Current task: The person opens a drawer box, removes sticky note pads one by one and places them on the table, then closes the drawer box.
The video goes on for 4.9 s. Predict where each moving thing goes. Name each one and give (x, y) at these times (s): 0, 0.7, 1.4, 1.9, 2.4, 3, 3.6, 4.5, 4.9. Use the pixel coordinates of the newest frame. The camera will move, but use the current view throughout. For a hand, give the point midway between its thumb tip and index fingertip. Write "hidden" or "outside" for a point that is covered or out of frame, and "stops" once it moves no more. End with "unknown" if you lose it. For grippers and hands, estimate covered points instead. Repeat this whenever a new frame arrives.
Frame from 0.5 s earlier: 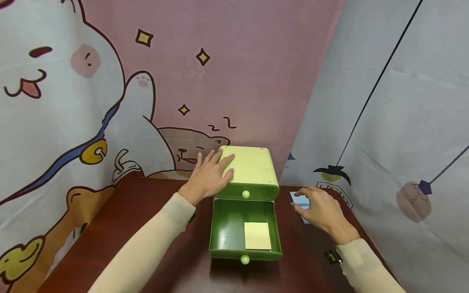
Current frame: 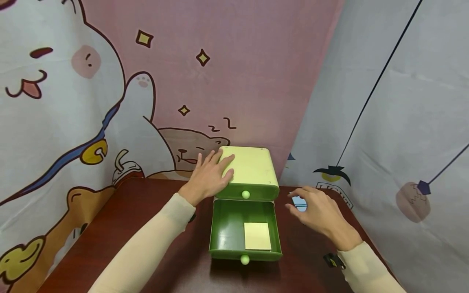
right hand: (294, 202) (283, 211) (271, 224) (264, 229) (256, 234) (255, 238) (253, 237) stops

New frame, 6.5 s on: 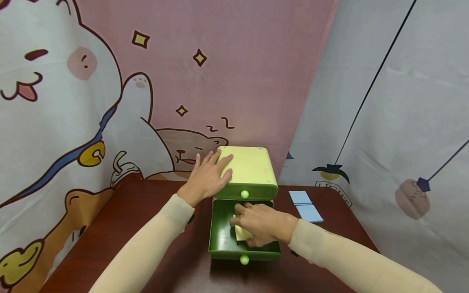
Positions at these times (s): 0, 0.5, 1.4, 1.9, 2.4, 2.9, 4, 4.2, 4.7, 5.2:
yellow sticky note pad: (243, 232) (245, 227) (250, 223) (256, 219) (267, 214) (276, 212) (294, 210) (297, 210) (306, 212) (317, 215)
right hand: (244, 235) (246, 231) (248, 227) (255, 222) (267, 215) (274, 213) (297, 208) (302, 212) (309, 213) (318, 215)

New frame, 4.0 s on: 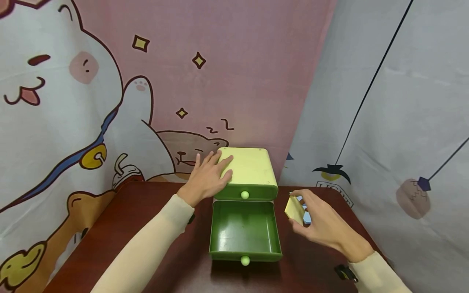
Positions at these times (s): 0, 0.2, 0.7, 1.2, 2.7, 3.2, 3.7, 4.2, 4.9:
yellow sticky note pad: (294, 211) (296, 211) (300, 209) (312, 213) (311, 230) (309, 228) (309, 228) (316, 232) (316, 232)
right hand: (297, 209) (302, 213) (309, 214) (319, 216) (320, 232) (321, 231) (319, 231) (321, 231) (308, 223)

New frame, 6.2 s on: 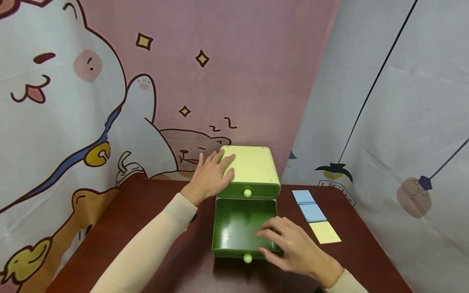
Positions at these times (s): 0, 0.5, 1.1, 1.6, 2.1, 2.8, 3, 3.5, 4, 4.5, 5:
green drawer with round knob: (247, 230) (247, 230) (246, 229) (247, 229) (247, 229) (247, 227) (248, 225) (248, 222) (248, 220) (248, 217) (248, 214)
right hand: (261, 244) (252, 261) (248, 266) (250, 264) (251, 264) (252, 259) (253, 256) (252, 247) (252, 240) (252, 236) (251, 229)

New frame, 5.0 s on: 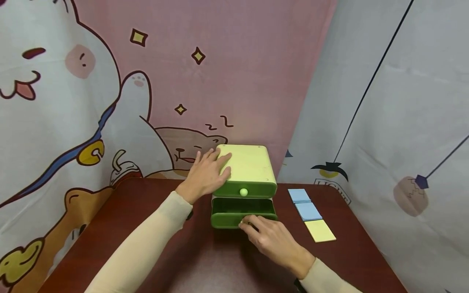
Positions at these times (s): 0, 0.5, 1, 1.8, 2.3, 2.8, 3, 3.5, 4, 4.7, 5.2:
green drawer with round knob: (244, 213) (244, 210) (243, 208) (242, 205) stops
right hand: (247, 228) (247, 223) (246, 218) (245, 212) (246, 212) (249, 219) (248, 221) (246, 222) (245, 223) stops

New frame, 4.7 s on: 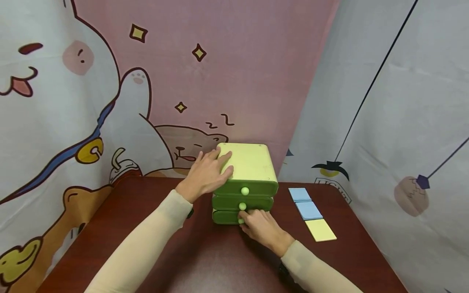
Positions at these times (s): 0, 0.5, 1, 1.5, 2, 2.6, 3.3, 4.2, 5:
green drawer with round knob: (239, 217) (239, 218) (241, 221) (242, 225) (242, 229) (241, 233) (240, 236) stops
right hand: (247, 224) (248, 225) (249, 230) (248, 238) (249, 249) (248, 257) (249, 265) (250, 268) (242, 248)

